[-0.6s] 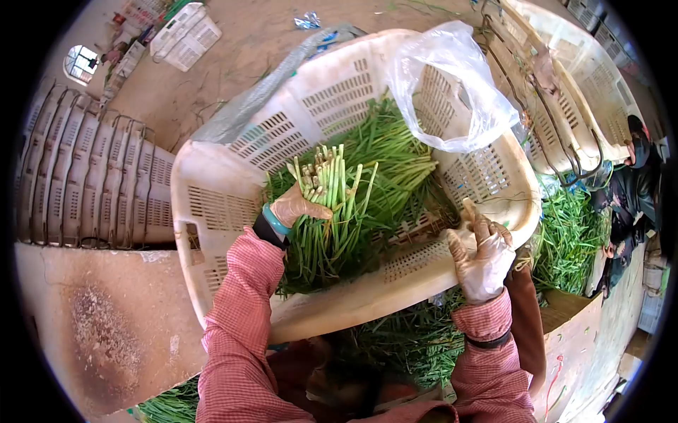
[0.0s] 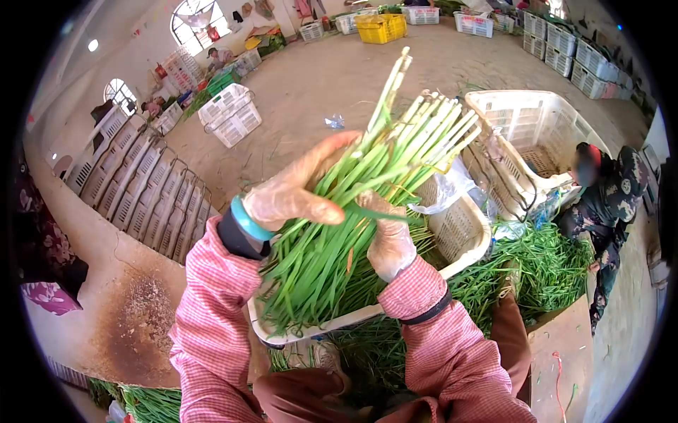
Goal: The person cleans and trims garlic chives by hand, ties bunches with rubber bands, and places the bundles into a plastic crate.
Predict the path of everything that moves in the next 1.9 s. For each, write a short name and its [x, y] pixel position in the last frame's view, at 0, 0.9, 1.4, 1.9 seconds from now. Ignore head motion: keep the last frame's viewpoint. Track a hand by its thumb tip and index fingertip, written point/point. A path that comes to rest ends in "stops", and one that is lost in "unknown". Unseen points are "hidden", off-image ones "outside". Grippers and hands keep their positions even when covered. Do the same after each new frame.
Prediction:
bunch of garlic chives: [355, 201] outside outside outside
left hand: [340, 217]/[359, 138] outside outside outside
right hand: [360, 196]/[363, 171] [553, 299]/[541, 308] [473, 360]/[467, 367] [444, 351]/[438, 352]

